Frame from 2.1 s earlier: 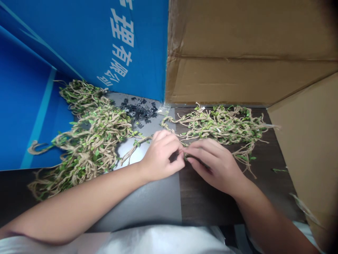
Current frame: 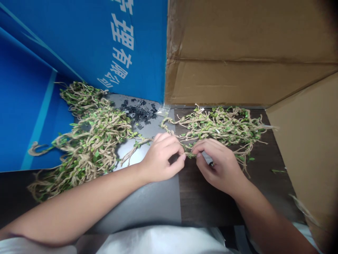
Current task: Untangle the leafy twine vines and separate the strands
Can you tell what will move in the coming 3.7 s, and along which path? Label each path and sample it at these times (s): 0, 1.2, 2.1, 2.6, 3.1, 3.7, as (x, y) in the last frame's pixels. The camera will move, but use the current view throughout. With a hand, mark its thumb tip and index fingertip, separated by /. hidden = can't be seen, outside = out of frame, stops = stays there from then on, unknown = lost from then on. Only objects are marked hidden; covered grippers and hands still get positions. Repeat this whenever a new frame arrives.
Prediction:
leafy twine vine: (189, 154) (187, 157) (191, 160) (201, 153) (215, 155) (185, 166)
left hand: (184, 154)/(180, 158) (183, 156)/(179, 160) (180, 156)/(177, 161) (178, 156)/(175, 162) (178, 161)/(174, 165) (180, 165)/(171, 172)
right hand: (199, 156)/(195, 158) (189, 161)/(205, 167) (199, 168)/(187, 156) (239, 145)/(253, 111) (308, 130)/(278, 114) (188, 172)/(179, 140)

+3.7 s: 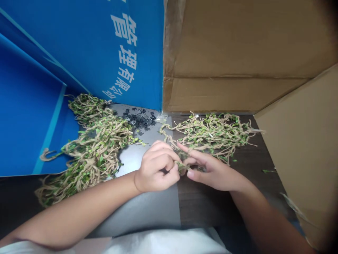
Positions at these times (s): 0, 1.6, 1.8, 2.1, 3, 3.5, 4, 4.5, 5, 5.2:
leafy twine vine: (182, 167) (167, 158) (162, 149) (159, 143) (191, 160) (185, 157) (184, 158) (181, 157) (182, 159) (183, 160)
right hand: (185, 172)/(176, 144) (225, 162)/(221, 165) (226, 159)/(222, 163) (222, 157)/(219, 161) (195, 159)/(195, 165) (190, 164)/(188, 169) (189, 165)/(188, 169) (187, 164)/(187, 167) (188, 165)/(189, 171) (189, 166)/(189, 171)

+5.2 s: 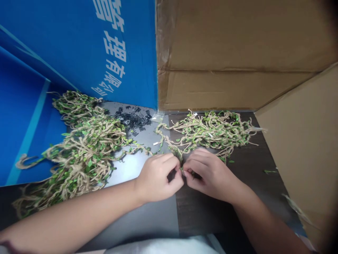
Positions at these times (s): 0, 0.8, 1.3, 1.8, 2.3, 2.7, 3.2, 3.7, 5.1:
right hand: (187, 170)/(187, 176) (187, 170)/(186, 171) (185, 168)/(183, 171) (188, 167)/(186, 171) (187, 169)/(188, 173) (185, 168)/(187, 174) (186, 168)/(186, 174) (186, 168)/(181, 166) (189, 171)/(189, 173)

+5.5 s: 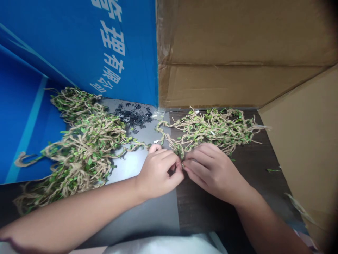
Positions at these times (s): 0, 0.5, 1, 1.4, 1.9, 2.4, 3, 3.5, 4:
leafy twine vine: (182, 157) (184, 160) (182, 157) (183, 160) (183, 159) (184, 160) (185, 165) (187, 164) (189, 167)
right hand: (187, 166)/(186, 170) (190, 165)/(189, 168) (188, 165)/(185, 164) (189, 166)/(190, 168) (189, 161)/(192, 164) (185, 168)/(195, 172) (192, 172)/(193, 174) (204, 170)/(206, 179) (208, 182)/(206, 190)

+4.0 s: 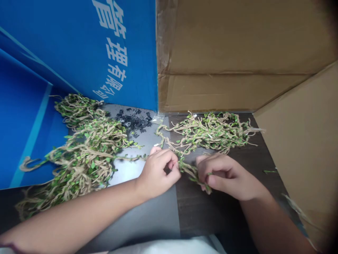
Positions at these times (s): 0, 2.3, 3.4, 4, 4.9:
leafy twine vine: (189, 169) (204, 150) (187, 161) (187, 170) (171, 136)
left hand: (174, 165)/(174, 170) (170, 163)/(169, 168) (174, 166)/(173, 170) (181, 184)/(177, 180) (104, 121)/(82, 140)
right hand: (205, 182)/(205, 190) (236, 137)/(237, 134) (204, 154)/(199, 152) (198, 174)/(189, 167) (242, 147)/(241, 136)

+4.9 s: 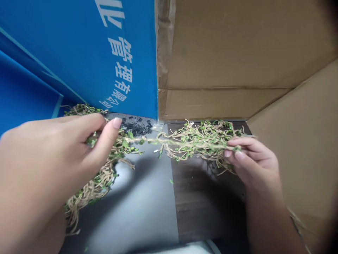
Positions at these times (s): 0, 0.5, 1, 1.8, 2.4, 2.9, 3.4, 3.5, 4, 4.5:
leafy twine vine: (169, 143) (187, 170) (182, 166) (182, 167) (180, 166) (181, 171) (181, 171) (182, 170) stops
left hand: (114, 130)/(95, 146) (187, 179)/(186, 174) (182, 172)/(178, 170) (180, 171)/(179, 173) (179, 172)/(178, 167) (184, 175)/(182, 170) (181, 174)/(179, 173) (179, 172)/(179, 172) (181, 174)/(181, 175) (181, 171)/(181, 174)
right hand: (232, 153)/(230, 142) (193, 174)/(194, 168) (187, 171)/(181, 165) (185, 177)/(176, 160) (184, 172)/(183, 170) (185, 173)/(186, 173) (186, 175)/(187, 175) (186, 173)/(187, 175) stops

